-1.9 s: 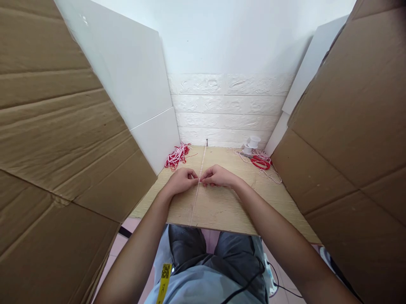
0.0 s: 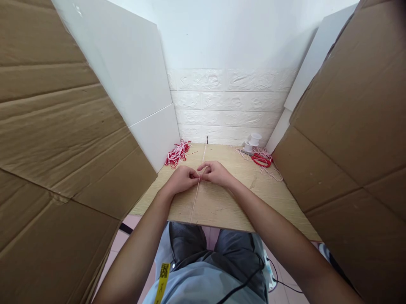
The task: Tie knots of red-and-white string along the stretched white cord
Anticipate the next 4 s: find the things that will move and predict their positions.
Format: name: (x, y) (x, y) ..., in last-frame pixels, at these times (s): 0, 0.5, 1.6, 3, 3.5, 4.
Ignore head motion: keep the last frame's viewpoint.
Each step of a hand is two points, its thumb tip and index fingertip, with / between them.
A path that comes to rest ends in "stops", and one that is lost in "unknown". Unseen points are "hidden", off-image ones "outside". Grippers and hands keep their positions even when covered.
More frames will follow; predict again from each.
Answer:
left hand: (201, 179)/(200, 183) (194, 174)/(195, 175) (192, 171)/(193, 174) (186, 166)/(184, 172) (185, 166)/(183, 171) (192, 170)/(189, 174)
right hand: (202, 178)/(198, 172) (204, 179)/(199, 172) (206, 177)/(202, 172) (214, 174)/(206, 168) (215, 174)/(208, 168) (209, 174)/(204, 174)

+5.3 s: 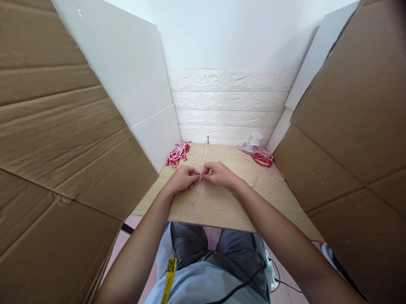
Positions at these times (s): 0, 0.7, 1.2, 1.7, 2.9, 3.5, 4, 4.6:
left hand: (203, 177)/(200, 181) (200, 171)/(198, 177) (202, 169)/(196, 179) (205, 170)/(202, 178) (199, 182)/(199, 184) (200, 183)/(200, 184) (200, 182)/(200, 184) (200, 178)/(199, 180)
right hand: (203, 176)/(203, 178) (205, 172)/(205, 178) (199, 176)/(201, 177) (203, 177)/(205, 180) (210, 178)/(213, 180) (210, 184)/(209, 178) (211, 183)/(206, 178) (206, 183)/(200, 173)

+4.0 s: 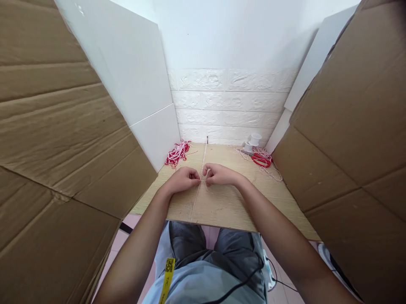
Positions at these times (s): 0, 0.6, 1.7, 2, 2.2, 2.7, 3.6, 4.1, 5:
left hand: (199, 182)/(199, 183) (199, 177)/(199, 180) (203, 183)/(203, 184) (203, 182)/(201, 187) (200, 182)/(198, 188) (198, 173)/(190, 177) (199, 172)/(195, 176) (196, 173)/(190, 177) (196, 180)/(197, 182)
right hand: (210, 183)/(205, 178) (206, 182)/(200, 172) (194, 176)/(199, 174) (194, 176)/(198, 173) (196, 176)/(198, 173) (203, 178)/(199, 173) (203, 172)/(200, 167) (207, 176)/(204, 173) (204, 181)/(203, 182)

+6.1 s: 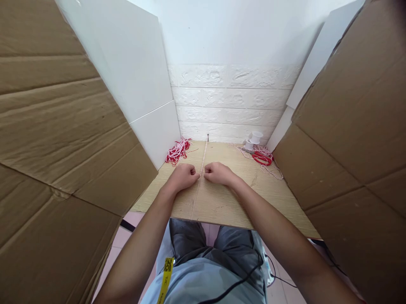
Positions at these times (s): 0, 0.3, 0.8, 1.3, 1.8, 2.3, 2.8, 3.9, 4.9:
left hand: (197, 175)/(194, 179) (196, 175)/(193, 179) (194, 171)/(196, 173) (199, 175)/(200, 169) (204, 176)/(203, 176) (204, 178)/(196, 181) (203, 181)/(193, 184) (204, 181)/(195, 183) (203, 181)/(197, 183)
right hand: (207, 175)/(209, 179) (208, 175)/(209, 178) (206, 174)/(207, 176) (206, 174)/(207, 175) (204, 174)/(207, 176) (206, 174)/(211, 178) (203, 174)/(209, 178) (204, 182)/(201, 174) (205, 180)/(200, 173)

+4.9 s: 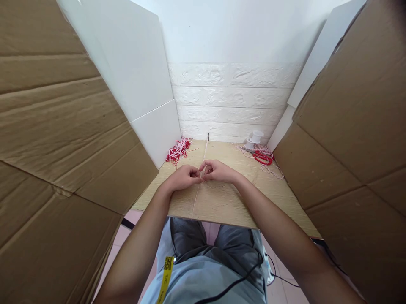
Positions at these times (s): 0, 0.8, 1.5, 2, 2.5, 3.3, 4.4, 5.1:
left hand: (203, 180)/(197, 182) (200, 177)/(202, 179) (202, 179)/(204, 181) (197, 172)/(197, 175) (197, 167)/(194, 173) (197, 168)/(192, 174) (196, 175)/(192, 179) (195, 175)/(190, 178)
right hand: (205, 179)/(200, 172) (203, 178)/(201, 174) (197, 174)/(200, 171) (203, 176)/(201, 169) (205, 177)/(203, 171) (206, 174)/(199, 168) (208, 175)/(203, 171) (204, 175)/(206, 178)

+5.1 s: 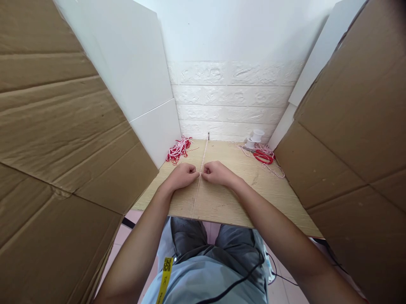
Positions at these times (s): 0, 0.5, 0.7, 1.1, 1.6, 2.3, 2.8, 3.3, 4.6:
left hand: (196, 174)/(190, 177) (195, 173)/(190, 178) (196, 173)/(189, 177) (196, 174)/(190, 178) (195, 171)/(196, 172) (204, 172)/(201, 176) (202, 171)/(199, 175) (201, 175)/(193, 177) (194, 179)/(193, 181)
right hand: (204, 175)/(206, 177) (205, 174)/(206, 178) (205, 174)/(207, 177) (205, 173)/(207, 177) (205, 173)/(206, 175) (206, 166)/(204, 164) (205, 173)/(198, 163) (214, 175)/(203, 168) (217, 171)/(210, 167)

